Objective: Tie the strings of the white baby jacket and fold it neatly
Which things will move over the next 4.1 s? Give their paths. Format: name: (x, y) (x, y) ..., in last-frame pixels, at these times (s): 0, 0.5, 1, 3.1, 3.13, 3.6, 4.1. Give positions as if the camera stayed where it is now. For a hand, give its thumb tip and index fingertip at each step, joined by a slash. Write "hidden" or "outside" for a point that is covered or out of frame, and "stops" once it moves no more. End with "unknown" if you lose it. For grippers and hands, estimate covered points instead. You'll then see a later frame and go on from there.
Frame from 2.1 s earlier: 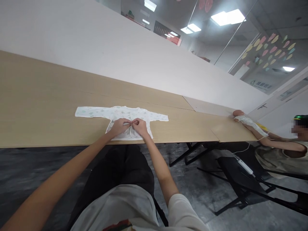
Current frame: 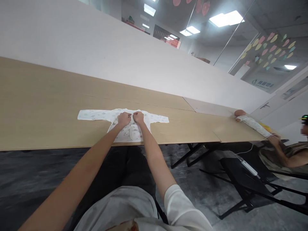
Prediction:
left hand: (129, 117)/(131, 115) (130, 115)/(131, 115) (125, 115)/(126, 113) (78, 129)/(83, 121) (78, 129)/(83, 121) (73, 127)/(79, 118) (78, 122)/(72, 115)
right hand: (135, 115)/(132, 113) (134, 116)/(132, 114) (141, 115)/(138, 114) (169, 127)/(166, 126) (170, 127)/(166, 126) (171, 126)/(168, 124) (170, 125)/(168, 126)

